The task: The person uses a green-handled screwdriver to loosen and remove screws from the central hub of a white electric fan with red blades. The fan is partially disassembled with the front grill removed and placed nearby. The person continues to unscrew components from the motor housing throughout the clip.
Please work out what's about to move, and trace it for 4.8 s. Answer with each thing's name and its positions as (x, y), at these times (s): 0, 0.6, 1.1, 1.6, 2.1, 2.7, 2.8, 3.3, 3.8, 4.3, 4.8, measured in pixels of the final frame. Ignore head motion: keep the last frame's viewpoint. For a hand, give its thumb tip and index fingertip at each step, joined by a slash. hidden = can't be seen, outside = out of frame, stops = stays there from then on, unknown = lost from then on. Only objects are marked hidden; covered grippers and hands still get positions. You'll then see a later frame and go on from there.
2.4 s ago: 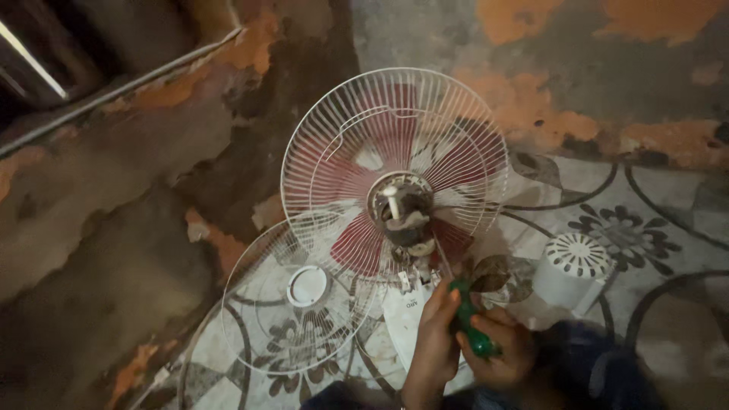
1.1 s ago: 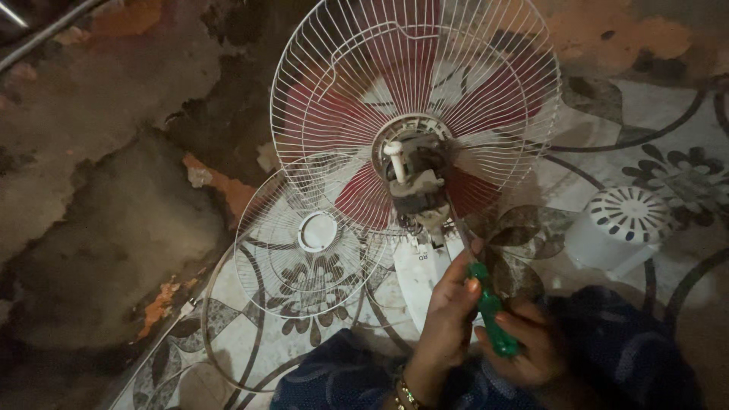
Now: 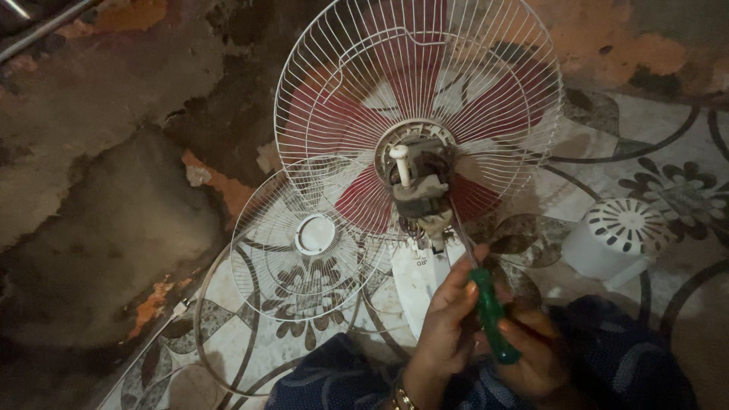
green-handled screwdriver: (482, 285) (482, 285) (485, 286) (486, 282) (495, 259) (495, 253) (498, 254) (482, 266) (489, 265) (494, 266) (494, 256)
left hand: (474, 288)/(484, 251) (470, 282)/(486, 270) (474, 281)/(491, 263) (476, 285)/(490, 262) (483, 251)/(504, 243) (485, 252)/(502, 240) (483, 251)/(501, 242) (470, 270)/(489, 246) (469, 268)/(494, 246) (480, 269)/(502, 246) (483, 263)/(505, 239)
right hand: (487, 333)/(506, 325) (497, 333)/(491, 325) (481, 365)/(502, 318) (496, 351)/(516, 338) (507, 303)/(524, 288) (499, 305)/(534, 291) (515, 313)/(534, 292) (497, 321)/(496, 293) (482, 317)/(523, 295) (507, 313)/(528, 299) (523, 307)/(531, 286)

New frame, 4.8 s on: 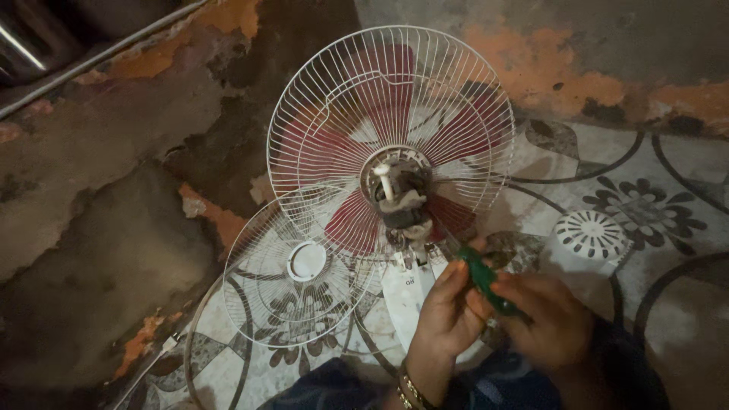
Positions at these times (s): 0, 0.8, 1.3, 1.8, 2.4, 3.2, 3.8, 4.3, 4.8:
green-handled screwdriver: (469, 260) (475, 248) (458, 220) (460, 225) (462, 221) (461, 221) stops
left hand: (459, 266)/(478, 245) (463, 243)/(484, 225) (449, 224)/(467, 207) (451, 228)/(471, 210) (453, 229)/(473, 216) (453, 227)/(475, 208) (451, 221)/(474, 206) (455, 226)/(477, 209) (450, 225)/(474, 204)
right hand: (497, 303)/(501, 283) (487, 288)/(497, 263) (464, 263)/(479, 234) (469, 272)/(486, 242) (474, 272)/(485, 250) (476, 272)/(490, 255) (482, 264)/(477, 249) (463, 274)/(472, 258) (470, 267)/(485, 246)

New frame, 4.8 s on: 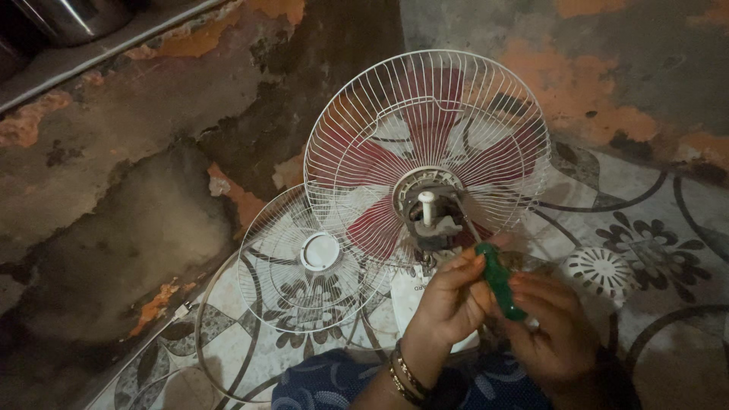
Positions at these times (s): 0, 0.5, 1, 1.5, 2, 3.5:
green-handled screwdriver: (487, 255) (489, 254) (488, 257) (480, 269) (488, 310) (442, 265)
left hand: (478, 257)/(503, 239) (479, 260)/(501, 243) (484, 261)/(502, 244) (478, 247)/(490, 246) (475, 297)/(496, 301) (434, 264)/(458, 252)
right hand: (497, 304)/(517, 291) (494, 310)/(517, 295) (497, 315)/(521, 308) (505, 314)/(497, 291) (508, 356)/(518, 332) (455, 314)/(459, 301)

